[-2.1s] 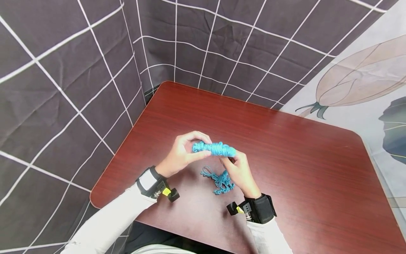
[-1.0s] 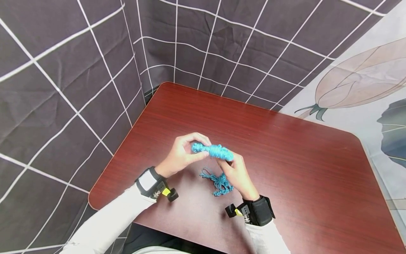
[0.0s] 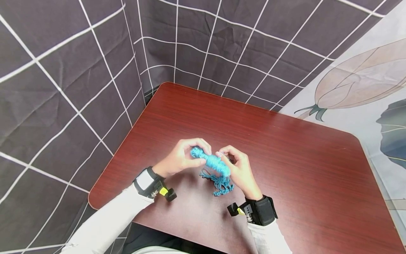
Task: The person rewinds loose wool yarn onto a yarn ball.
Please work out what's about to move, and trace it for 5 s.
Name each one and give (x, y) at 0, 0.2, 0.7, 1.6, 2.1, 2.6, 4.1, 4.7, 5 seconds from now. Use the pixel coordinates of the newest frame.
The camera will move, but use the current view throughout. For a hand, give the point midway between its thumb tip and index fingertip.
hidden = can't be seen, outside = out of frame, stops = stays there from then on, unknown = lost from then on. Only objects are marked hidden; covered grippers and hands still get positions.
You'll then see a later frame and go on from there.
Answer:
blue wound yarn ball: (211, 161) (210, 146) (206, 151) (210, 145) (208, 156) (213, 160) (210, 146) (213, 166) (213, 157)
left hand: (210, 158) (208, 147) (209, 153) (208, 147) (209, 156) (210, 160) (207, 149) (211, 165) (209, 158)

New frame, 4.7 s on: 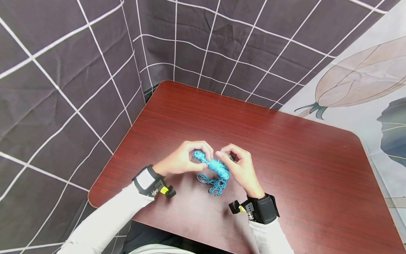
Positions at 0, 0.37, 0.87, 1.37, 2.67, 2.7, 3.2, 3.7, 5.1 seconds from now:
blue wound yarn ball: (213, 164) (213, 156) (207, 145) (213, 162) (214, 158) (214, 155) (210, 140) (214, 163) (217, 164)
left hand: (210, 164) (208, 156) (207, 148) (210, 162) (210, 158) (209, 156) (210, 142) (212, 163) (212, 164)

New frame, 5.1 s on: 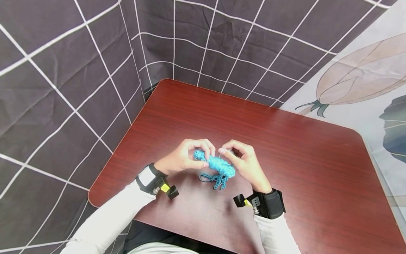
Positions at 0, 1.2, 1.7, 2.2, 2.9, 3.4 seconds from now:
blue wound yarn ball: (216, 164) (215, 163) (209, 146) (215, 164) (209, 144) (215, 163)
left hand: (210, 163) (210, 161) (210, 149) (211, 163) (209, 148) (211, 161)

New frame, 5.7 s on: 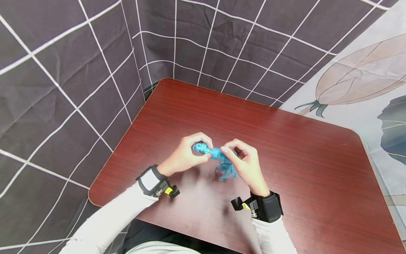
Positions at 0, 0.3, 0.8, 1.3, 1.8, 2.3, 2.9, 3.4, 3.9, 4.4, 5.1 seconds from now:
blue wound yarn ball: (212, 152) (216, 163) (210, 139) (213, 158) (215, 145) (210, 145) (216, 152) (210, 142) (215, 160) (212, 139) (213, 158)
tangle of loose blue yarn: (226, 170) (222, 172) (215, 176) (228, 173) (221, 174) (222, 171) (226, 173) (226, 174) (225, 174) (225, 173) (233, 171)
left hand: (213, 153) (214, 160) (209, 139) (214, 157) (213, 146) (212, 146) (214, 152) (211, 143) (214, 157) (210, 139) (213, 157)
right hand: (225, 150) (224, 151) (218, 156) (225, 151) (220, 155) (222, 156) (225, 153) (220, 156) unknown

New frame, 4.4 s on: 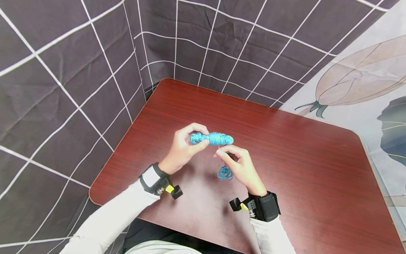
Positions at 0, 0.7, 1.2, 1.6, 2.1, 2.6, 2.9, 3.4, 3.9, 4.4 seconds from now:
blue wound yarn ball: (213, 139) (213, 158) (214, 143) (207, 141) (212, 163) (212, 140) (209, 141) (213, 161) (212, 145) (210, 145)
tangle of loose blue yarn: (225, 173) (233, 170) (225, 173) (226, 172) (236, 166) (228, 170) (230, 164) (236, 155) (230, 164) (231, 161)
left hand: (211, 139) (214, 157) (211, 144) (208, 141) (211, 160) (210, 140) (209, 142) (212, 160) (210, 146) (211, 147)
right hand: (219, 155) (226, 151) (221, 154) (219, 157) (225, 153) (216, 157) (217, 157) (224, 152) (219, 156) (219, 157)

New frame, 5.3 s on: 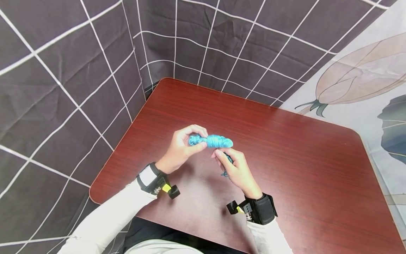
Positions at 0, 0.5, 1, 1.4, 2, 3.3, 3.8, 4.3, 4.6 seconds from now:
blue wound yarn ball: (211, 142) (210, 156) (212, 146) (210, 143) (214, 160) (214, 159) (210, 140) (208, 150) (212, 161)
tangle of loose blue yarn: (228, 162) (234, 155) (230, 160) (229, 159) (237, 153) (237, 153) (228, 160) (233, 156) (236, 154)
left hand: (209, 142) (211, 156) (209, 147) (210, 144) (213, 160) (212, 159) (207, 141) (210, 152) (210, 162)
right hand: (218, 156) (222, 152) (218, 155) (217, 157) (226, 152) (226, 150) (217, 155) (220, 153) (224, 150)

